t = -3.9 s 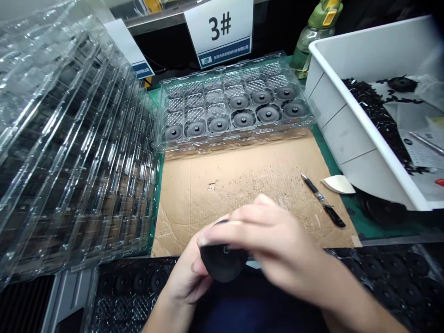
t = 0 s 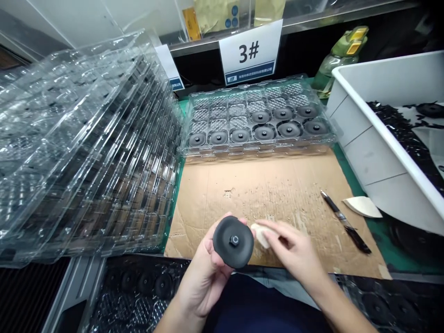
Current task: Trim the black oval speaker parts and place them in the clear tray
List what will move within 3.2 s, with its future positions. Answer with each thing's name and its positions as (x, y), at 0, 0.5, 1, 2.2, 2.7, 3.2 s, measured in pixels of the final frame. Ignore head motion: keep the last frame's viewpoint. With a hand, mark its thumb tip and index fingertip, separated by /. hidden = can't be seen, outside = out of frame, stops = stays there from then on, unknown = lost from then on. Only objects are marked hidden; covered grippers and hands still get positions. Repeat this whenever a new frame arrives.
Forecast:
black oval speaker part: (233, 241) (243, 244) (240, 246) (227, 260) (201, 243) (235, 243)
white wedge-shaped sponge: (261, 235) (273, 238) (230, 253) (247, 217) stops
left hand: (222, 254)/(230, 218) (241, 269)/(231, 218) (241, 266)/(240, 223) (202, 255)/(236, 234) (184, 264)/(180, 199) (244, 263)/(190, 206)
right hand: (264, 234)/(253, 227) (274, 241)/(257, 227) (258, 263)/(235, 250) (265, 222)/(252, 218) unknown

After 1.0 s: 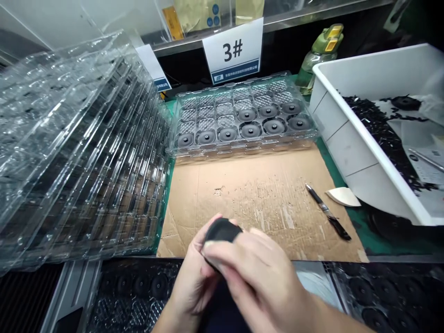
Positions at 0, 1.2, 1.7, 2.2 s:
black oval speaker part: (222, 240) (210, 254) (183, 239) (216, 238)
white wedge-shaped sponge: (210, 247) (236, 213) stops
left hand: (221, 258)/(224, 218) (186, 251)/(221, 229) (164, 260)/(164, 198) (228, 256)/(171, 205)
right hand: (235, 254)/(215, 244) (249, 216)/(236, 213) unknown

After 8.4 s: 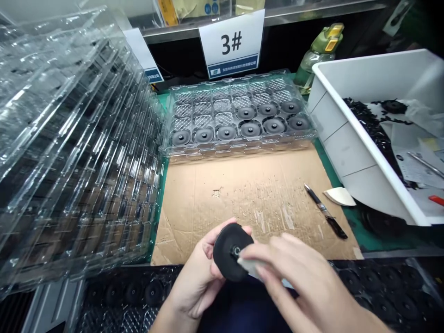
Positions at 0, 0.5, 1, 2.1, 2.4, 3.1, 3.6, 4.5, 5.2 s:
black oval speaker part: (234, 252) (201, 255) (224, 265) (234, 264) (228, 257) (218, 246) (212, 239) (217, 251) (230, 259)
white wedge-shaped sponge: (250, 265) (227, 252) hidden (234, 238) (212, 236) (243, 229) (255, 227) (218, 277) (260, 261)
left hand: (226, 272)/(235, 223) (201, 259)/(202, 221) (225, 274)/(233, 236) (228, 271)/(237, 244) (214, 273)/(232, 234) unknown
right hand: (264, 269)/(239, 265) (244, 266)/(219, 268) (249, 224)/(226, 224) (242, 249)/(215, 260) (241, 238)/(214, 247) (249, 254)/(218, 253) (254, 226)/(245, 222) (234, 269)/(213, 264) (260, 246)/(249, 241)

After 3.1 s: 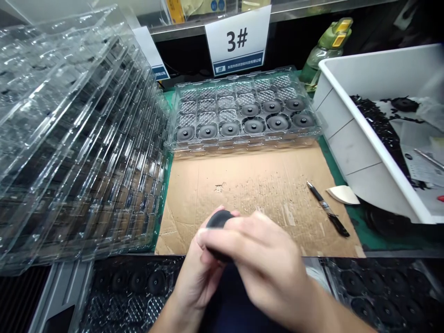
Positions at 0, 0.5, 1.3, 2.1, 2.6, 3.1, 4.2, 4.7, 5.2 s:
black oval speaker part: (220, 235) (213, 228) (220, 239) (231, 247) (239, 259) (236, 262) (230, 241) (241, 258) (248, 255)
white wedge-shaped sponge: (247, 220) (258, 220) (221, 259) (262, 254) (245, 243) (217, 241) (222, 253) (270, 208) (290, 227)
right hand: (251, 239)/(221, 236) (257, 219)/(248, 215) (236, 253)/(216, 247) (262, 239)/(252, 234) (265, 247)/(232, 248) (257, 252)/(227, 241) (249, 261)/(223, 249) (278, 210)/(263, 197) (290, 228)/(281, 209)

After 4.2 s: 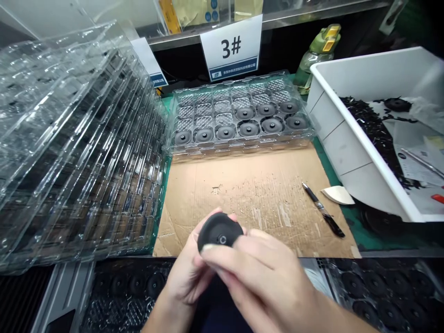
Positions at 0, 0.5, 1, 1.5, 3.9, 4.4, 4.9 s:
black oval speaker part: (220, 240) (228, 255) (235, 253) (242, 274) (236, 242) (238, 246) (228, 237)
white wedge-shaped sponge: (210, 251) (259, 208) (280, 226) hidden hidden (228, 211) (222, 211)
left hand: (216, 249)/(224, 213) (211, 274)/(234, 222) (223, 269)/(239, 223) (250, 258)/(257, 237) (234, 241)/(250, 222) (236, 242)/(246, 216) (221, 248)/(235, 216)
right hand: (234, 257)/(211, 247) (266, 209)/(252, 197) (280, 227)/(271, 208) (257, 264)/(228, 266) (258, 226)/(243, 228) (241, 226)/(217, 233) (240, 214)/(219, 219)

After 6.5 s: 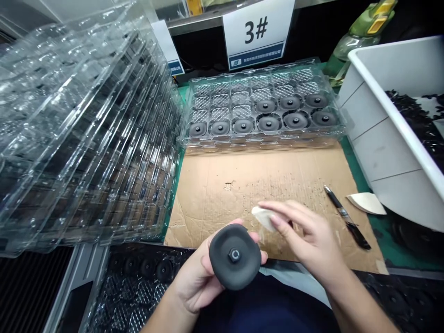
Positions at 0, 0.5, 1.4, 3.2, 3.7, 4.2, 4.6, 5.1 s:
black oval speaker part: (234, 256) (239, 256) (245, 255) (229, 108) stops
black oval speaker part: outside outside outside outside outside (440, 99) (287, 194) (254, 248)
white wedge-shaped sponge: (266, 217) (220, 259) (239, 215) stops
left hand: (236, 266)/(245, 227) (244, 253)/(256, 237) (247, 285)/(220, 219) (204, 145)/(208, 140) unknown
right hand: (267, 218)/(252, 210) (260, 260)/(227, 255) (271, 239)/(261, 224) (234, 169)/(238, 180) (338, 103)/(335, 90) (405, 90)/(414, 80) (346, 191)/(274, 199) (256, 228)/(226, 271)

